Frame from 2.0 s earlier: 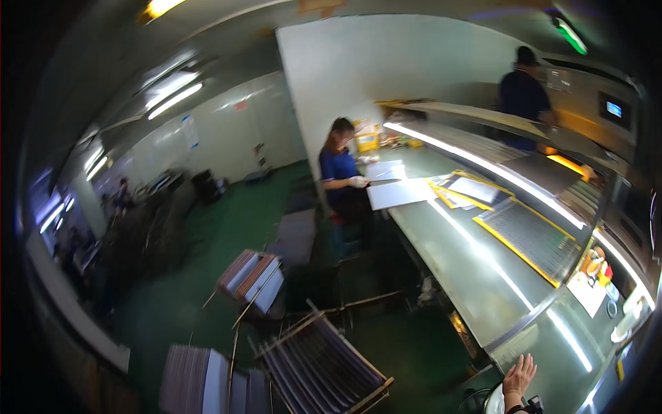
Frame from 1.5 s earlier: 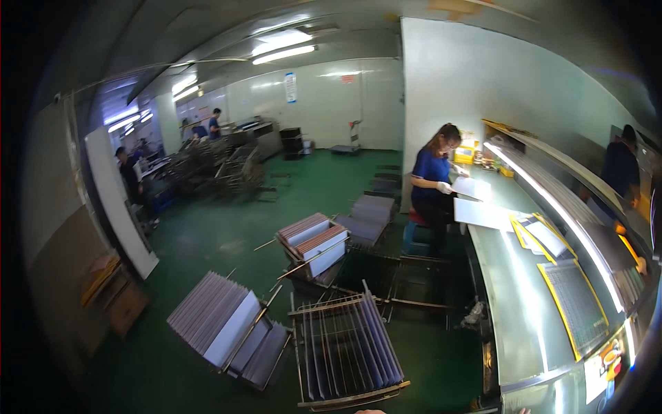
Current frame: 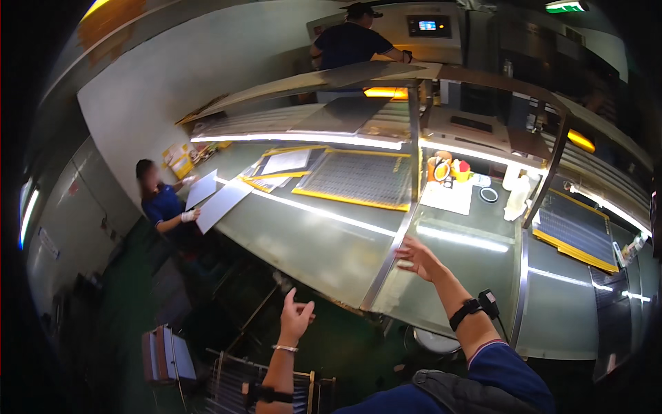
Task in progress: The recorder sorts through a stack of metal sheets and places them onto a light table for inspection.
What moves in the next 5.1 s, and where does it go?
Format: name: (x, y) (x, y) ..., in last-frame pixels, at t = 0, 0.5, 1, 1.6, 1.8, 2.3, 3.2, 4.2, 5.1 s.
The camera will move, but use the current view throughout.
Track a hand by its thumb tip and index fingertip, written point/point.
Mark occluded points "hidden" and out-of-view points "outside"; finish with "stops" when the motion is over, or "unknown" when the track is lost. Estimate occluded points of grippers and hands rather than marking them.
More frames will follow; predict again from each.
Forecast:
metal rack partly filled with sheets: (253, 388) (253, 388) (253, 388) (253, 388) (253, 388) (253, 388) (253, 388) (254, 402) (242, 404)
left hand: (315, 304)/(299, 290) (387, 362)/(385, 354) outside outside outside outside outside outside outside
right hand: (404, 246)/(402, 241) (443, 253)/(450, 240) (326, 332)/(319, 308) (348, 323)/(338, 312) (356, 321)/(345, 311) (373, 388)/(369, 377) (374, 387)/(375, 384) (338, 387)/(335, 387) (295, 366)/(303, 367)

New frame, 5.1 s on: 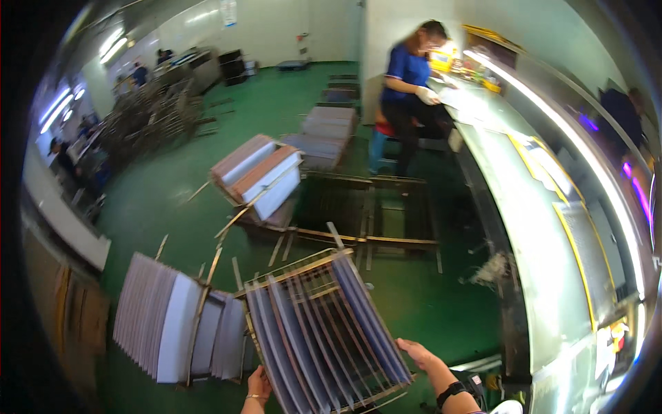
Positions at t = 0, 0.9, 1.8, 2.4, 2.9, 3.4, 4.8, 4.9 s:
metal rack partly filled with sheets: (323, 331) (317, 381) outside hidden hidden (81, 327) (104, 195) (109, 189)
left hand: (261, 365)/(270, 366) (269, 399)/(281, 408) outside unknown
right hand: (403, 341)/(400, 344) (403, 360)/(388, 369) outside outside (104, 381)/(111, 393) (110, 325)/(115, 331) unknown

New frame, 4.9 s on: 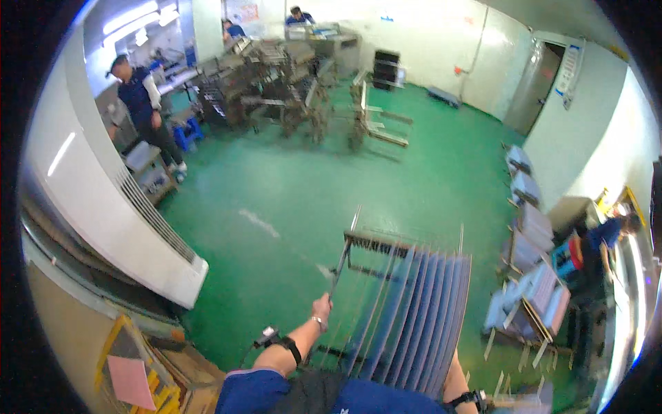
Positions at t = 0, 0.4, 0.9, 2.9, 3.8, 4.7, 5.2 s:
metal rack partly filled with sheets: (398, 313) (347, 259) (297, 243) hidden (256, 229) stops
metal rack of upright sheets: (522, 402) (522, 402) (522, 402) (522, 402) (522, 402) outside outside
left hand: (325, 293)/(329, 306) (290, 237)/(293, 248) (252, 248)/(255, 253) outside outside outside unknown

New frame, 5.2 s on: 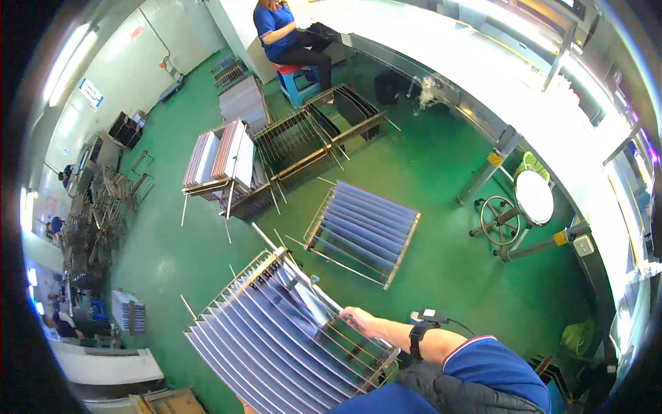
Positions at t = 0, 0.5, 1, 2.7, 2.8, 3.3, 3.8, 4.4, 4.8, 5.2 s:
metal rack of upright sheets: (288, 339) (391, 260) (359, 174) (534, 66) stops
stack of patterned copper-edged sheets: hidden hidden hidden (514, 6) (514, 6) (514, 6) (508, 5) (499, 9) (498, 35) (479, 96)
right hand: (340, 314)/(341, 317) (411, 234)/(412, 238) (396, 179)/(397, 184) (564, 170)/(568, 165) stops

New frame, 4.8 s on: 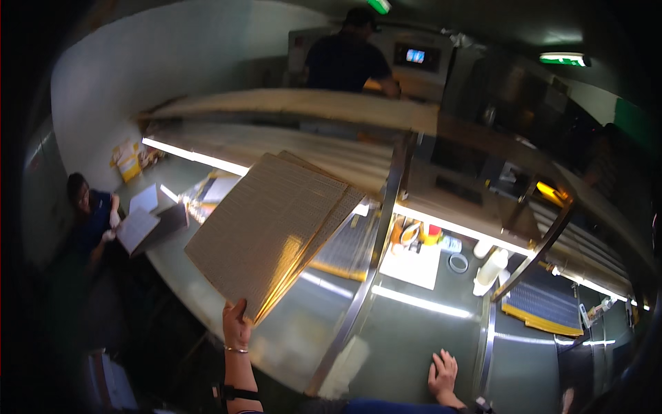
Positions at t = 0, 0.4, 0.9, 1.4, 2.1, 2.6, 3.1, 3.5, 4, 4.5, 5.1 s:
stack of patterned copper-edged sheets: (274, 233) (270, 346) (286, 335) stops
plain pale blue metal sheet: hidden hidden hidden hidden outside outside (139, 409) (379, 335) (429, 362) (412, 362) (422, 364)
left hand: (245, 300)/(240, 287) (279, 395)/(274, 391) (277, 406)/(273, 402) outside outside outside unknown

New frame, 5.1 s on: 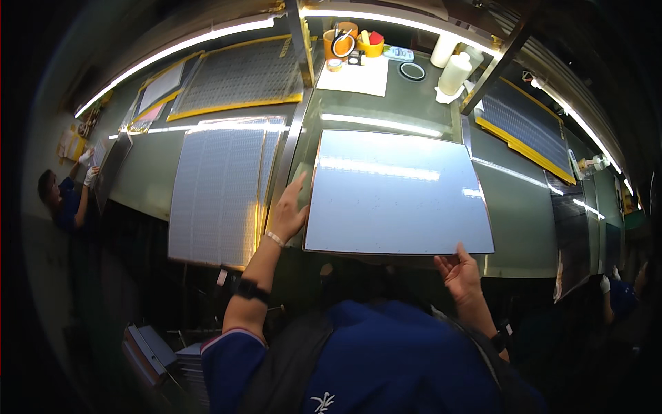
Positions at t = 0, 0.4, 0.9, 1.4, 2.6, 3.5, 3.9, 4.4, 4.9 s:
plain pale blue metal sheet: (396, 194) (402, 149) (397, 184) stops
left hand: (312, 200)/(306, 175) (323, 166)/(317, 179) (333, 179)/(326, 188) (275, 180)/(275, 173) (232, 147)/(245, 113) (271, 271)/(257, 258) (255, 274)/(249, 256) (267, 281)/(256, 264) (264, 275)/(262, 269)
right hand: (461, 243)/(450, 243) (542, 252)/(547, 219) (422, 250)/(435, 230) (426, 183)/(428, 171) (486, 117)/(462, 90) (263, 208)/(255, 192) (265, 204)/(259, 200) (273, 205)/(261, 196) (271, 204)/(262, 188)

